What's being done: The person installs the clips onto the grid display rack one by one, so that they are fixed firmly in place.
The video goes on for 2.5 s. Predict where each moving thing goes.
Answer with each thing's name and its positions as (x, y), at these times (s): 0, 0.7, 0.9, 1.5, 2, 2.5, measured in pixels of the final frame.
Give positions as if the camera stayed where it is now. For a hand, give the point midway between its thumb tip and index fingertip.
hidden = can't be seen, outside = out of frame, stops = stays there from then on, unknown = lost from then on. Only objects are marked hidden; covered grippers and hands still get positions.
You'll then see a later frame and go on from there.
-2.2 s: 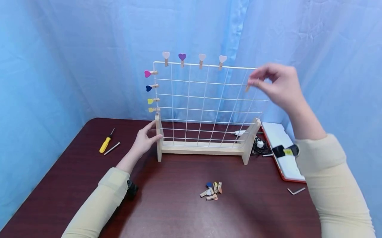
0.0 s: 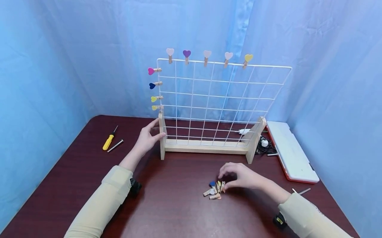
orange heart clip: (223, 186) (222, 183) (227, 171) (272, 89) (273, 56) (266, 62)

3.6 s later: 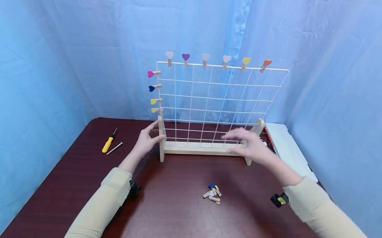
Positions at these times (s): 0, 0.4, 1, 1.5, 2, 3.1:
yellow heart clip: (218, 190) (218, 190) (218, 188) (236, 145) (278, 84) (280, 67)
right hand: (228, 144) (219, 179) (218, 183) (237, 147) (282, 82) (282, 62)

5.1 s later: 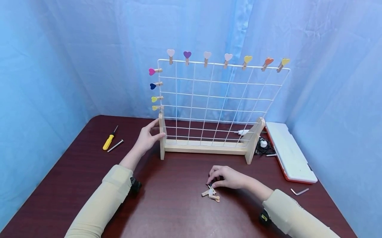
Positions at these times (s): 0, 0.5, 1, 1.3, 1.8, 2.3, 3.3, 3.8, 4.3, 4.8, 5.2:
navy heart clip: (211, 188) (214, 181) (254, 124) (284, 98) (289, 83) stops
white heart clip: (207, 192) (207, 192) (207, 192) (207, 192) (207, 192) (207, 192) (207, 192) (200, 193) (207, 174) (258, 117) (283, 103)
right hand: (212, 184) (220, 177) (259, 126) (290, 101) (295, 86) (295, 86) (207, 182) (205, 190) (212, 173) (263, 119) (287, 104)

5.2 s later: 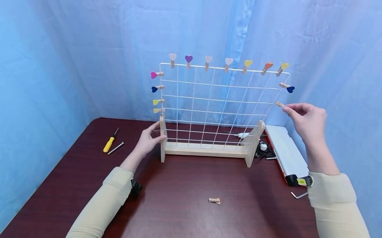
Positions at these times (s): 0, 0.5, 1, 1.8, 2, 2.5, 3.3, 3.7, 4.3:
orange heart clip: (214, 200) (214, 200) (214, 200) (214, 200) (214, 200) (214, 200) (220, 173) (250, 137) (267, 124)
right hand: (287, 107) (284, 104) (286, 102) (221, 162) (215, 181) (218, 199) (227, 173) (255, 139) (276, 127)

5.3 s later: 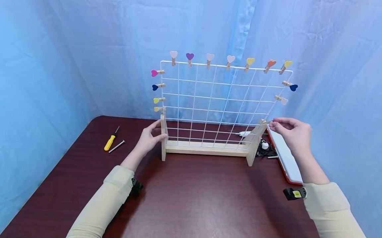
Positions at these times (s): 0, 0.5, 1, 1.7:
orange heart clip: (268, 124) (269, 123) (271, 118) (275, 113)
right hand: (275, 122) (275, 120) (275, 121) (279, 113)

